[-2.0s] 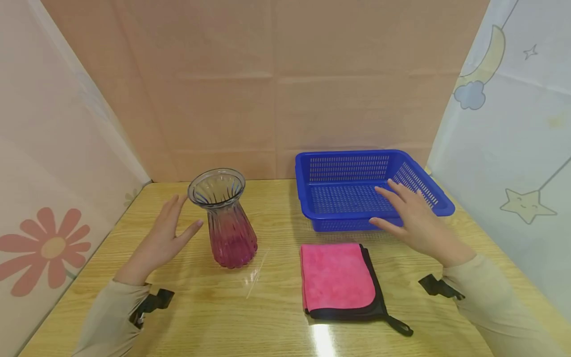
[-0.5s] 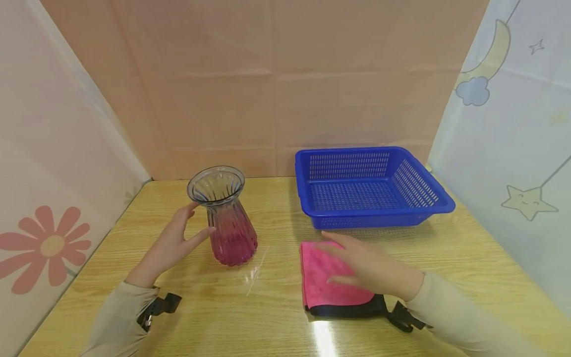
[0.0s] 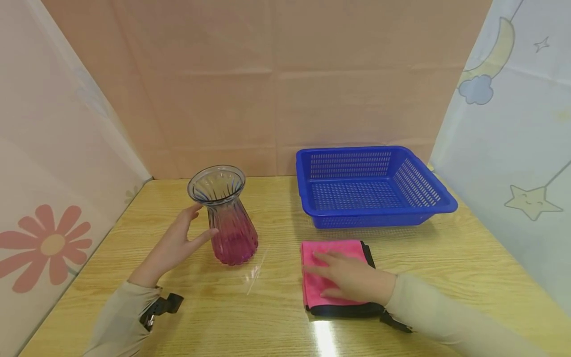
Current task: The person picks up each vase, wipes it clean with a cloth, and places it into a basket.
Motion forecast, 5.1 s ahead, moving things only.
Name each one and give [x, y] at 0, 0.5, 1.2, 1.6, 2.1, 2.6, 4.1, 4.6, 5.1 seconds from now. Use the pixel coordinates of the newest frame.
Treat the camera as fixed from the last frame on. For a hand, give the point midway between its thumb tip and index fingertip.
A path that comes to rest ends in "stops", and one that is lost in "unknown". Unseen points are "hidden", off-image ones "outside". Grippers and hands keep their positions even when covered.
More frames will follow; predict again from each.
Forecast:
pink and black cloth: [341, 277] [340, 277] [339, 277] [340, 277] [339, 276] [327, 270] [300, 247] [289, 237] [269, 226]
left hand: [210, 217] [214, 219] [217, 220] stops
right hand: [316, 286] [314, 287] [313, 283] [313, 282] [313, 277] [320, 263] [311, 241] [299, 231] [278, 216]

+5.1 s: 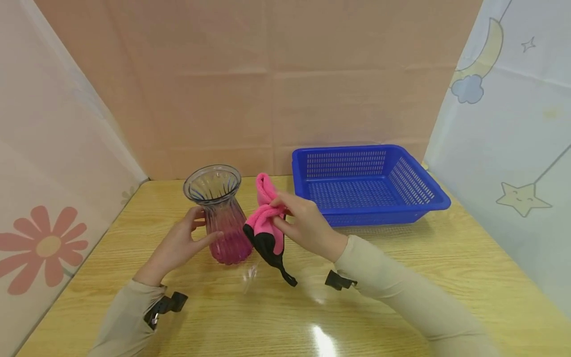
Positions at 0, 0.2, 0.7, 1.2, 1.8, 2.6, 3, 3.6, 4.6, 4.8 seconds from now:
pink and black cloth: [265, 225] [259, 222] [247, 214] [244, 211] [244, 214] [244, 225] [247, 229] [252, 237] stops
right hand: [274, 215] [269, 211] [255, 202] [250, 199] [247, 203] [244, 214] [246, 217] [251, 223] stops

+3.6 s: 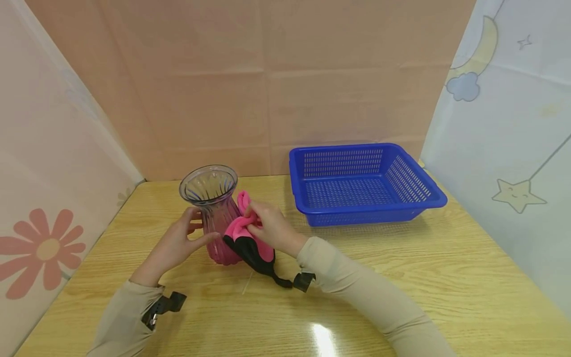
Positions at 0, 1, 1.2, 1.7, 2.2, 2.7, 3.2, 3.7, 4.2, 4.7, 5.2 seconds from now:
pink and black cloth: [250, 237] [252, 239] [252, 238] [249, 236] [245, 229] [243, 225] [241, 219] [242, 211] [242, 209] [242, 212] [241, 217]
right hand: [248, 223] [248, 226] [247, 226] [245, 224] [243, 216] [241, 212] [240, 205] [246, 195] [246, 193] [244, 198] [241, 203]

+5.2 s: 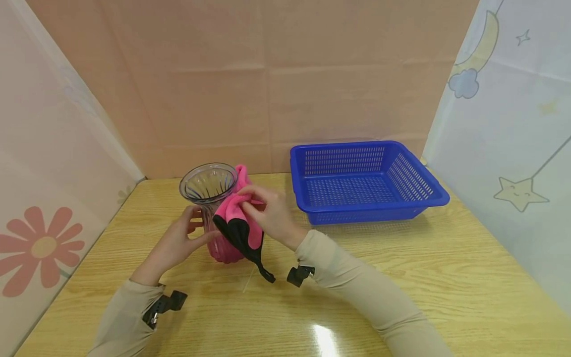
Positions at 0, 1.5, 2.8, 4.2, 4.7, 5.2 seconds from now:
pink and black cloth: [240, 215] [248, 232] [247, 233] [240, 209] [241, 207] [242, 221]
right hand: [240, 202] [245, 219] [243, 219] [244, 193] [245, 193] [240, 208]

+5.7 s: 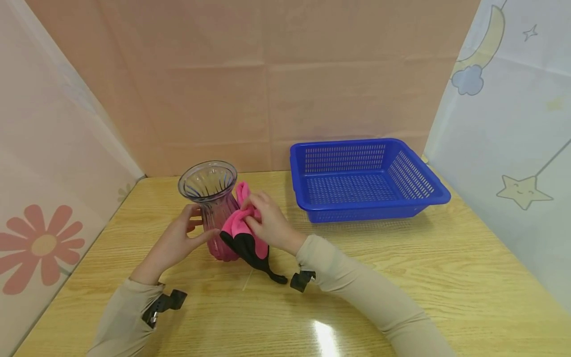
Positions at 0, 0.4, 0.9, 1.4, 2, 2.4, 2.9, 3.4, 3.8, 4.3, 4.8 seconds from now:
pink and black cloth: [245, 230] [249, 234] [252, 238] [252, 238] [244, 227] [242, 217] [244, 205] [243, 208] [242, 212] [242, 219] [245, 224]
right hand: [245, 216] [248, 221] [251, 225] [251, 224] [244, 213] [242, 202] [249, 190] [245, 194] [242, 198] [241, 204] [245, 209]

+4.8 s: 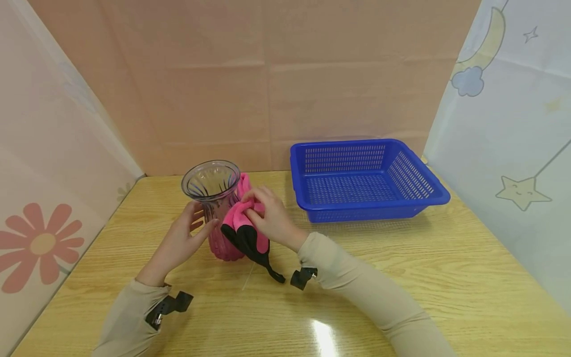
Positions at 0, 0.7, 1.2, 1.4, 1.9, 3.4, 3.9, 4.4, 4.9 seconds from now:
pink and black cloth: [245, 223] [249, 230] [252, 232] [252, 232] [250, 230] [243, 207] [242, 207] [241, 212] [243, 220]
right hand: [245, 208] [250, 214] [251, 218] [251, 217] [249, 215] [247, 190] [247, 190] [242, 197] [242, 206]

